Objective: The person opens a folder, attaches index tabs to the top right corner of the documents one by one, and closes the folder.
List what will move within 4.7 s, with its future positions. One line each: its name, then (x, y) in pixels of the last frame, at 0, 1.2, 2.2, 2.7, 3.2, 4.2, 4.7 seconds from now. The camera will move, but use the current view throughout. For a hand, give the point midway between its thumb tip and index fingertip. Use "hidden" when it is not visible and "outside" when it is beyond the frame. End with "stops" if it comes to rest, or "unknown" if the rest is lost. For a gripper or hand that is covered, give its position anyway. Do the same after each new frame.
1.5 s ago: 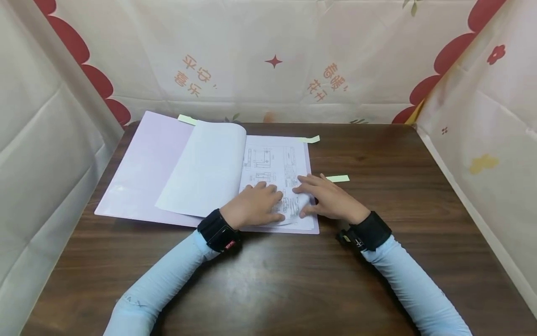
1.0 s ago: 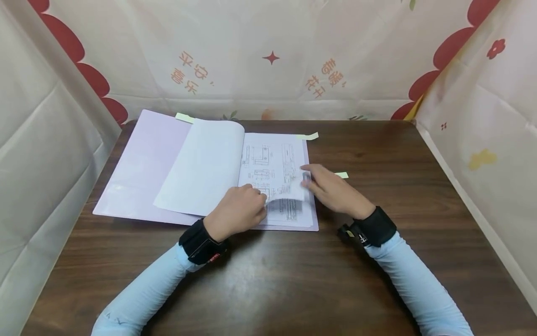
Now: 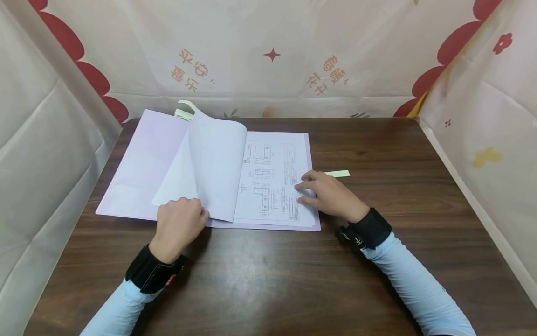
pad of green index tabs: (337, 174) (337, 174) (336, 173) (348, 174) (353, 175) (350, 176) (333, 178)
green index tab: hidden hidden hidden hidden (354, 167) (375, 163) (374, 159)
left hand: (202, 216) (268, 197) (278, 192) (346, 187) (350, 190) (345, 192) (339, 182)
right hand: (306, 196) (340, 171) (349, 169) (353, 169) (355, 171) (378, 161) (370, 160)

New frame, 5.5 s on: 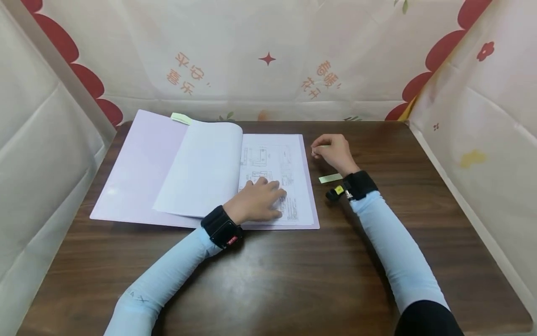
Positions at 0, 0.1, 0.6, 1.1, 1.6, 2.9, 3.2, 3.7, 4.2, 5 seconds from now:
white printed page: (274, 175) (274, 175) (274, 175) (274, 175) (274, 175) (273, 176) (272, 174) (278, 167) (215, 168) (206, 170)
green index tab: (316, 152) (310, 147) (298, 137) (297, 138) (297, 138) (305, 138) (305, 138) (303, 123) (189, 100) (185, 121)
left hand: (293, 203) (293, 203) (292, 204) (291, 205) (291, 204) (291, 206) (280, 212) (259, 207) (207, 217) (282, 204)
right hand: (322, 147) (316, 143) (302, 135) (301, 135) (307, 135) (303, 199) (301, 193) (303, 187) (304, 196) (304, 197)

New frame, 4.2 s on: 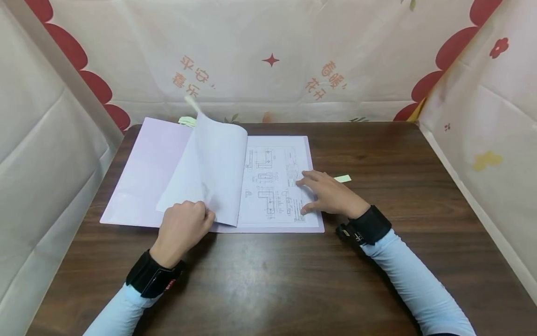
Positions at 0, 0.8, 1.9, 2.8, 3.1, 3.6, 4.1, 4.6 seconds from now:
pad of green index tabs: (341, 179) (341, 179) (335, 177) (342, 178) (341, 183) (342, 181) (342, 180) (329, 183)
green index tab: (192, 103) (188, 124) stops
green index tab: hidden hidden hidden hidden (341, 179) (354, 172) (370, 164) (328, 155)
left hand: (209, 218) (285, 206) (298, 205) (342, 189) (345, 190) (345, 190) (343, 188) (313, 202)
right hand: (308, 199) (308, 199) (344, 181) (352, 173) (351, 175) (359, 174) (371, 167) (333, 153)

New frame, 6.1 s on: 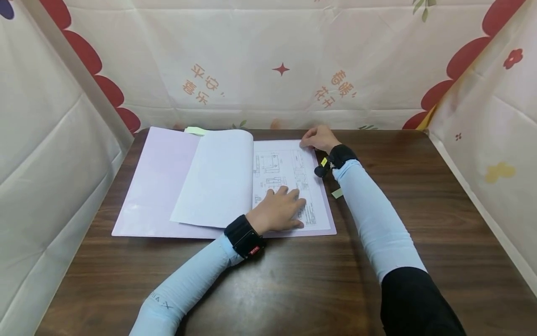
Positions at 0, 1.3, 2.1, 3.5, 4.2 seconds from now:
lilac document folder: (228, 184) (228, 184) (228, 184) (229, 183) (264, 180)
white printed page: (217, 177) (217, 177) (217, 177) (217, 177) (244, 167)
green index tab: (196, 131) (196, 131) (196, 131) (196, 131) (233, 102)
green index tab: (306, 145) (306, 143) (311, 141) (321, 143) (321, 143)
left hand: (313, 214) (312, 214) (311, 213) (160, 185) (226, 157)
right hand: (311, 143) (312, 141) (321, 135) (319, 215) (321, 216)

